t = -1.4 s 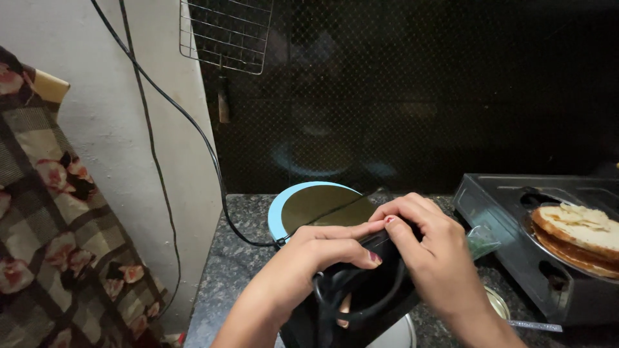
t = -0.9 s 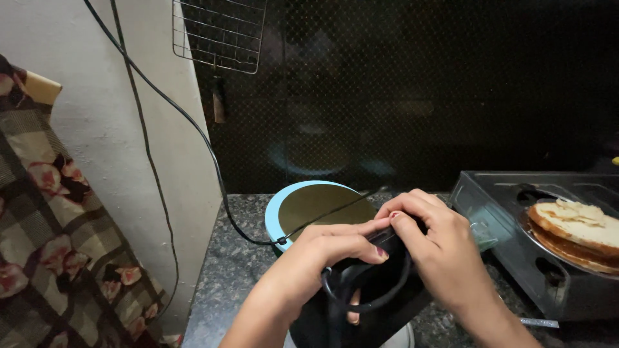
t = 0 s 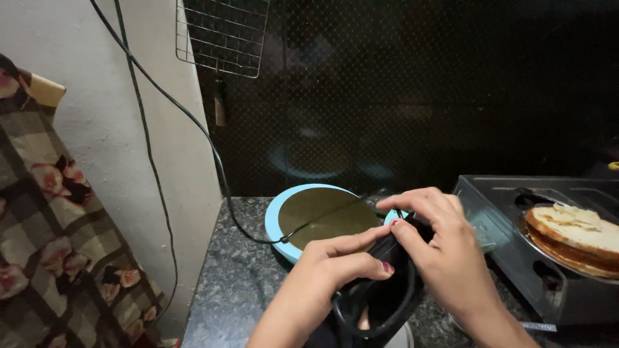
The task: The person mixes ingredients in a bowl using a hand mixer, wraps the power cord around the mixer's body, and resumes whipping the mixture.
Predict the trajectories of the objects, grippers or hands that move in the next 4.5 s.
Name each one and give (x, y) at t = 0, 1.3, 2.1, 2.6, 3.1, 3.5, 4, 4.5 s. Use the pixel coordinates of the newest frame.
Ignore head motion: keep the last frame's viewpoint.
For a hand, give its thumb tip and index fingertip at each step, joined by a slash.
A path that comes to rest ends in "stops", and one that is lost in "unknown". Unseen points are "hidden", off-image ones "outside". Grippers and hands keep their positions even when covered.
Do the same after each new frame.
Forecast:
black electric hand mixer: (372, 290) (448, 275) (450, 278) (449, 279) (442, 280) (440, 279) (449, 284) (459, 286)
left hand: (375, 267)/(393, 235) (415, 264)/(403, 234) (413, 270)/(419, 181) (423, 259)/(423, 206) (416, 250)/(400, 218) (420, 251)/(403, 219) (430, 252)/(411, 215) (374, 254)/(347, 238)
right hand: (396, 223)/(386, 209) (442, 246)/(441, 210) (453, 270)/(434, 226) (446, 278)/(424, 240) (470, 287)/(469, 239) (428, 267)/(432, 223) (419, 256)/(456, 276) (432, 251)/(461, 266)

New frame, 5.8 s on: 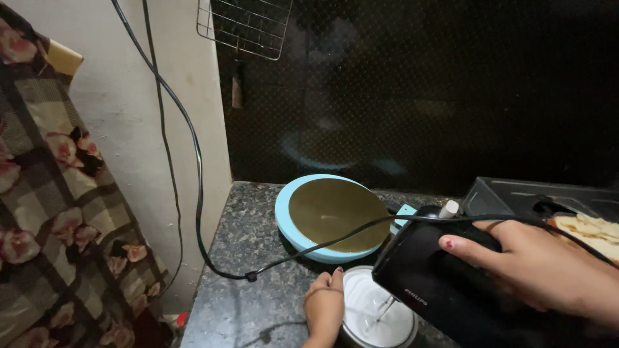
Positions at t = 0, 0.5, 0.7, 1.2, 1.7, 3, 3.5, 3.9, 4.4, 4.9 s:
black electric hand mixer: (469, 282) (468, 278) (457, 273) (468, 276) (474, 269) (480, 274) (471, 268) (469, 266) (477, 267) (467, 265)
left hand: (339, 270)/(336, 290) (339, 264)/(336, 283) (338, 263)/(337, 282) (340, 263)/(339, 282) (339, 265)/(341, 272) stops
right hand: (452, 245)/(481, 246) (451, 237)/(494, 232) (435, 231)/(460, 236) (447, 234)/(485, 248) (454, 232)/(486, 238) (462, 227)/(496, 254) (476, 212)/(504, 254) (467, 211)/(500, 258) (477, 207)/(510, 265) (440, 229)/(462, 241)

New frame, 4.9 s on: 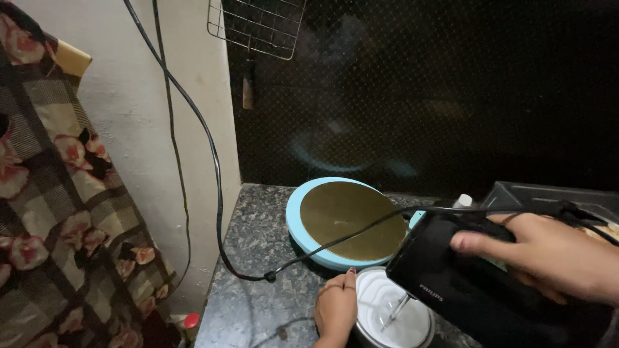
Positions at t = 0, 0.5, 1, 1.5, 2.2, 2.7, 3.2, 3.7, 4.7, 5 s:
black electric hand mixer: (491, 278) (470, 270) (474, 279) (505, 290) (486, 276) (476, 282) (499, 288) (479, 280) (505, 286) (498, 286)
left hand: (350, 270)/(353, 279) (350, 273)/(352, 284) (347, 272)/(351, 283) (347, 273)/(351, 284) (349, 275)/(351, 288) (347, 276)/(350, 289) (345, 280)/(348, 286) (340, 281)/(346, 301) (343, 289)/(350, 300) (344, 289)/(349, 300)
right hand: (462, 240)/(485, 252) (448, 251)/(468, 224) (455, 262)/(493, 222) (480, 276)/(523, 235) (459, 253)/(486, 229) (451, 263)/(487, 223) (470, 270)/(507, 233) (450, 255)/(484, 220) (477, 266)/(522, 236) (471, 262)/(492, 244)

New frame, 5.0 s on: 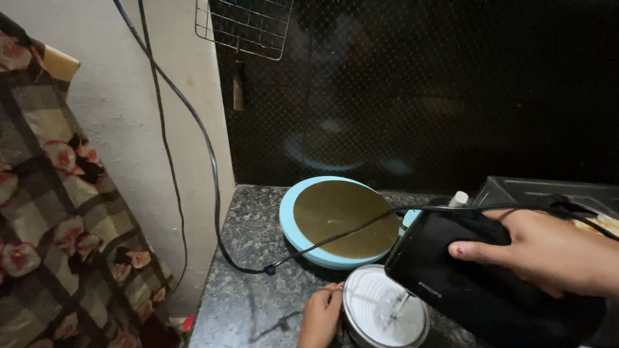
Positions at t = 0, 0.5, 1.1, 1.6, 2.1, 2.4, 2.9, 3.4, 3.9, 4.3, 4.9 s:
black electric hand mixer: (489, 276) (483, 271) (490, 271) (473, 264) (466, 276) (483, 280) (500, 276) (485, 269) (459, 267) (471, 280) (500, 283)
right hand: (463, 254)/(484, 235) (485, 212)/(515, 261) (488, 210)/(517, 260) (475, 205)/(481, 239) (463, 214)/(484, 261) (477, 222)/(500, 266) (495, 213)/(530, 270) (478, 206)/(512, 258) (450, 203)/(486, 253) (462, 215)/(478, 259) (495, 221)/(528, 274)

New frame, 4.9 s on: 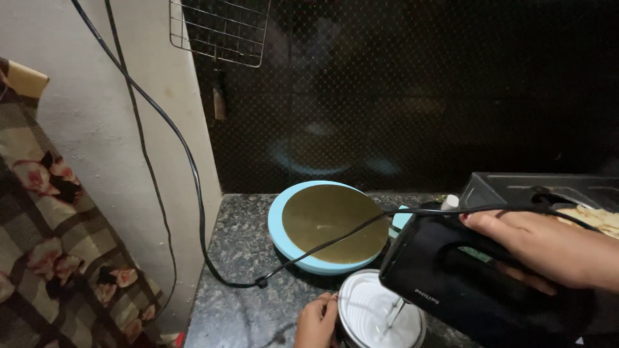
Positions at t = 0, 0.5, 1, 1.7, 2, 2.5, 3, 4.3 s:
black electric hand mixer: (482, 280) (476, 271) (451, 268) (480, 276) (485, 280) (463, 280) (456, 273) (479, 277)
right hand: (473, 219)/(507, 270) (466, 209)/(505, 261) (439, 203)/(473, 250) (477, 219)/(516, 274) (475, 219)/(513, 275) (450, 215)/(491, 271) (448, 208)/(467, 254) (477, 219)/(489, 260)

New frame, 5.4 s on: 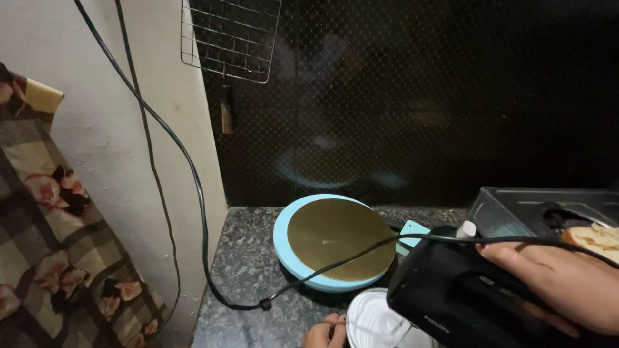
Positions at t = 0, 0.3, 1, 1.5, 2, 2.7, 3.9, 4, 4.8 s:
black electric hand mixer: (493, 300) (503, 296) (480, 294) (479, 295) (495, 300) (484, 298) (493, 298) (497, 298) (473, 285)
left hand: (339, 320)/(342, 326) (341, 318)/(340, 324) (340, 318)/(339, 323) (342, 318)/(339, 325) (340, 316)/(339, 322) (342, 314)/(340, 321) (327, 301)/(328, 327) stops
right hand: (500, 247)/(491, 261) (506, 243)/(517, 282) (472, 236)/(484, 273) (475, 237)/(520, 301) (492, 239)/(523, 305) (481, 240)/(477, 258) (480, 238)/(505, 289) (485, 235)/(513, 291) (467, 224)/(502, 278)

